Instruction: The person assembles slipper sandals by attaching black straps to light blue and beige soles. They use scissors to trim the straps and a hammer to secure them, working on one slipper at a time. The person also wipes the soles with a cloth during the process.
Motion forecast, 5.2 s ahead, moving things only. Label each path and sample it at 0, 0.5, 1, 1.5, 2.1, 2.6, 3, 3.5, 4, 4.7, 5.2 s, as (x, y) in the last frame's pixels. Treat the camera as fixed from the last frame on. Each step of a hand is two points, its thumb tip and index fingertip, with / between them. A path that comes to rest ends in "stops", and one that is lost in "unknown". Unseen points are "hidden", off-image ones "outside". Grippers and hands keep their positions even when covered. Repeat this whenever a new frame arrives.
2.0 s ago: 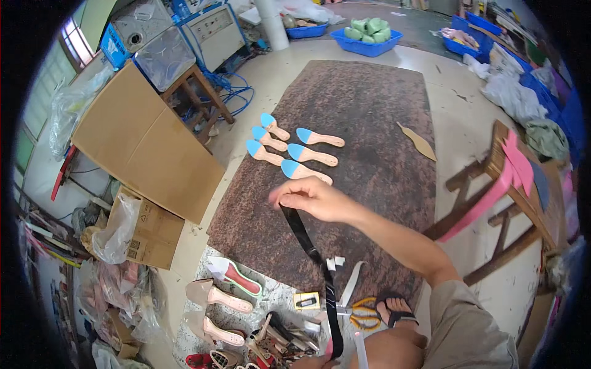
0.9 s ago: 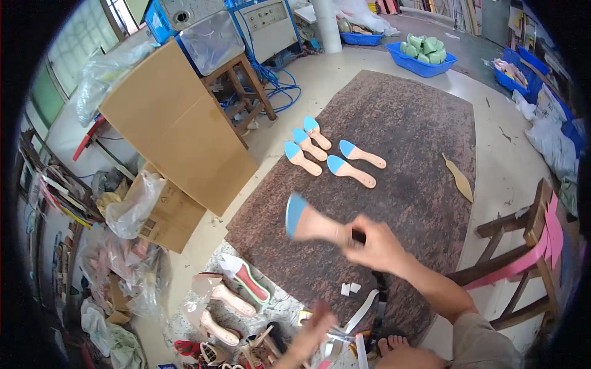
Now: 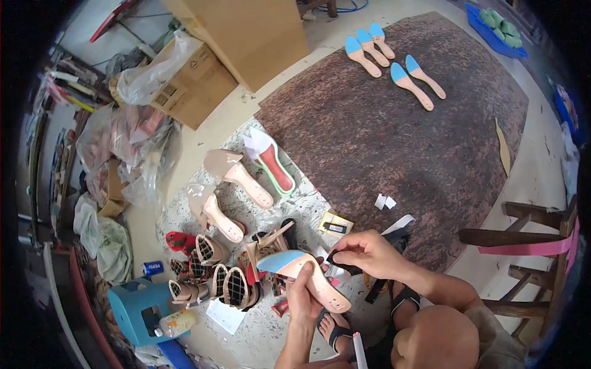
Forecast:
beige insole with blue toe: (307, 272) (324, 273) (328, 278) (327, 292) (305, 297) (304, 301) (304, 293) (309, 288) (313, 285) (317, 264) (265, 265)
long black strap: (356, 266) (354, 263) (351, 268) (352, 281) (320, 288) (319, 287) (317, 284) (318, 271) (332, 272) (341, 252) (312, 279)
left hand: (306, 264)/(311, 259) (327, 262)/(335, 257) (332, 268)/(338, 260) (325, 281)/(324, 271) (300, 291)/(294, 282) (312, 293)/(305, 284) (301, 284)/(303, 274) (300, 277)/(301, 265) (315, 272)/(309, 265) (283, 278)/(293, 254) (266, 257)/(282, 258)
right hand: (336, 256)/(328, 249) (338, 252)/(336, 255) (338, 258)/(336, 262) (335, 280)/(334, 273) (327, 288)/(321, 281) (325, 291)/(324, 283) (327, 283)/(323, 278) (322, 279)/(329, 274) (327, 277)/(331, 273) (329, 263)/(333, 264) (350, 295)/(338, 284)

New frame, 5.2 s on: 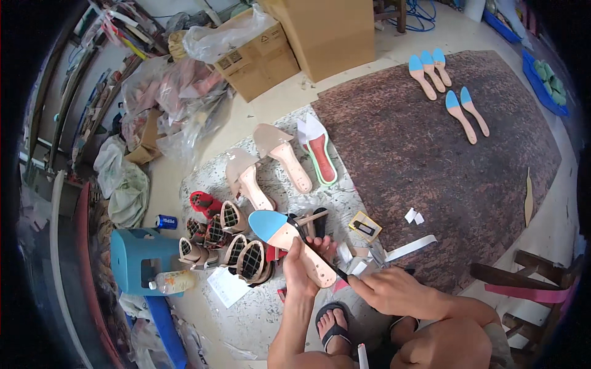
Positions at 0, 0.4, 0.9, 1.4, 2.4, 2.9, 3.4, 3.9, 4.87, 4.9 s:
beige insole with blue toe: (292, 244) (273, 241) (281, 240) (276, 239) (335, 239) (331, 241) (379, 233) (396, 274) (355, 288) (354, 288)
long black strap: (334, 268) (327, 265) (327, 262) (330, 265) (358, 247) (357, 254) (400, 243) (400, 272) (366, 272) (367, 273)
left hand: (294, 237)/(310, 241) (275, 234)/(287, 233) (277, 229)/(293, 235) (272, 231)/(288, 234) (336, 237)/(354, 247) (339, 241)/(350, 244) (363, 263)/(342, 240) (366, 298)/(355, 291) (344, 268)/(365, 283) (343, 267)/(364, 282)
right hand: (367, 292)/(359, 278) (369, 293)/(357, 276) (373, 272)/(363, 262) (372, 290)/(359, 275) (359, 246)/(365, 248) (355, 238)/(359, 217) (409, 259)/(407, 246) (422, 253)/(430, 253) (378, 276)/(376, 277) (377, 278)/(375, 279)

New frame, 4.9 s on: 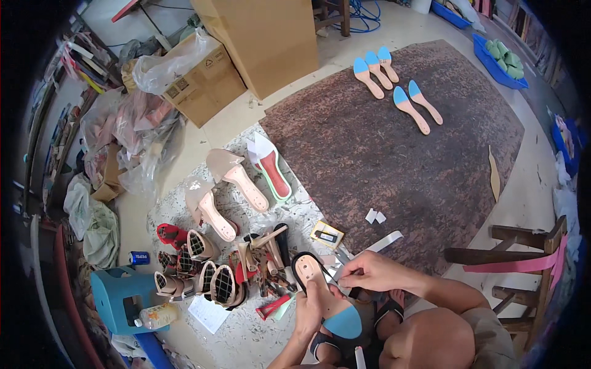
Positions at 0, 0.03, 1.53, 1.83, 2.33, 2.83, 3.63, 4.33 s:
beige insole with blue toe: (325, 297) (325, 297) (302, 286) (293, 290) (280, 287) (332, 276) (303, 245) (351, 240)
long black strap: (332, 280) (334, 280) (312, 282) (317, 286) (324, 284) (407, 278) (376, 248) (420, 200)
orange-handled scissors: (345, 258) (345, 258) (345, 258) (345, 258) (345, 258) (345, 258) (393, 279) (404, 273)
left hand: (310, 279)/(335, 290) (309, 279)/(334, 289) (308, 279)/(316, 274) (293, 276)/(302, 280) (279, 276)/(287, 276) (335, 267)/(340, 268) (290, 226)/(311, 232) (331, 222)/(349, 212)
right hand: (345, 283)/(343, 284) (344, 284)/(342, 286) (326, 292)/(325, 281) (349, 285)/(350, 287) (354, 295)/(363, 299) (404, 273)/(404, 277) (386, 293)/(389, 272) (383, 295)/(376, 268)

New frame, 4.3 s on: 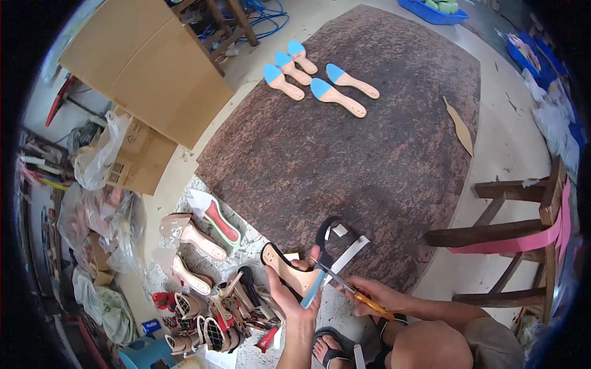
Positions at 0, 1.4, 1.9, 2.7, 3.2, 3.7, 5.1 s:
beige insole with blue toe: (293, 276) (288, 317) (276, 322) (309, 310) (314, 317) (316, 323) (258, 308)
long black strap: (323, 238) (339, 225) stops
orange-handled scissors: (358, 296) (383, 244) stops
left hand: (265, 265)/(281, 249) (273, 312)/(286, 312) (265, 317)/(271, 316) (284, 302)/(306, 313) (322, 306)/(324, 318) (302, 317)/(326, 305) (224, 296)/(237, 303)
right hand: (350, 316)/(339, 288) (315, 315)/(316, 310) (305, 316)/(307, 310) (290, 291)/(297, 287) (270, 288)/(274, 281) (277, 301)/(276, 279) (287, 335)/(280, 314)

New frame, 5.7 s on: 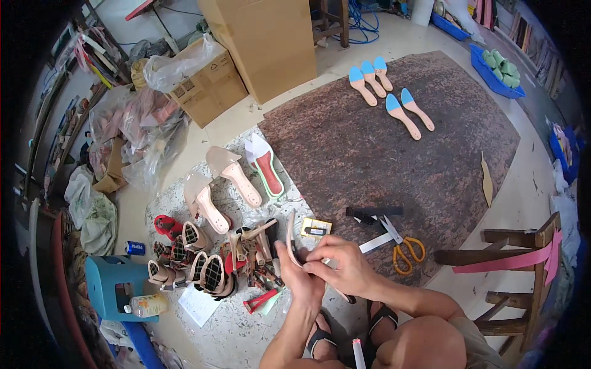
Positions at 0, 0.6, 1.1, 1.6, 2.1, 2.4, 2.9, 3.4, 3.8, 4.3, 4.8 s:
beige insole with blue toe: (303, 263) (329, 242) (329, 239) (318, 228) (330, 180) stops
beige insole with blue toe: (362, 88) (362, 88) (362, 88) (362, 88) (362, 88) (362, 88) (362, 88) (359, 87) (343, 100) (316, 244) (306, 259)
long black strap: (373, 212) (373, 212) (373, 212) (373, 212) (373, 212) (378, 207) hidden hidden hidden (335, 245) (359, 253)
left hand: (276, 245)/(297, 243) (292, 245)/(323, 242) (327, 251)/(331, 270) (322, 248)/(327, 252) (325, 253)/(327, 251) (355, 253)/(343, 232) (318, 280)/(307, 276) (313, 268)/(310, 272) (317, 267)/(319, 271) (328, 267)/(339, 268) (332, 284)/(321, 257)
right hand: (307, 268)/(308, 260) (346, 221)/(336, 227) (348, 223)/(343, 209) (338, 252)/(341, 236) (348, 204)/(357, 193) (364, 255)/(362, 248) (381, 126)/(385, 125) (364, 104)/(371, 92) (356, 127)/(363, 114) (355, 244)/(340, 258) (391, 224)/(382, 212)

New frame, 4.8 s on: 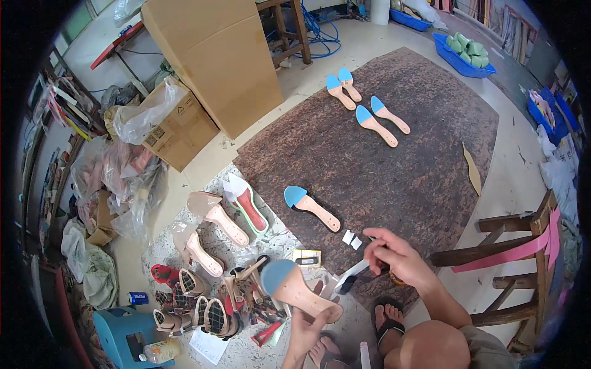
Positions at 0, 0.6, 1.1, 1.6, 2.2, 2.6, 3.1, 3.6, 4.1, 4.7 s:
beige insole with blue toe: (299, 293) (295, 305) (311, 306) (320, 310) (318, 311) (309, 307) (315, 309) (318, 303) (314, 302) (305, 293)
long black strap: (349, 281) (349, 293) (340, 288) (341, 291) (333, 295) (322, 285) (328, 292) (328, 286) (327, 289) (317, 283)
left hand: (330, 311)/(315, 287) (295, 295)/(294, 283) (303, 293)/(313, 288) (315, 295)/(327, 289) (313, 300)/(317, 290) (299, 298)/(303, 290) (305, 299)/(305, 291) (311, 294)/(307, 287) (315, 293)/(306, 286) (308, 296)/(318, 285)
right hand: (377, 246)/(367, 236) (360, 271)/(343, 260) (336, 281)/(330, 279) (325, 280)/(321, 286) (324, 294)/(323, 286) (321, 286)/(320, 279) (323, 299)/(327, 296) (319, 290)/(325, 287) (322, 300)/(323, 296) (318, 296)/(322, 296)

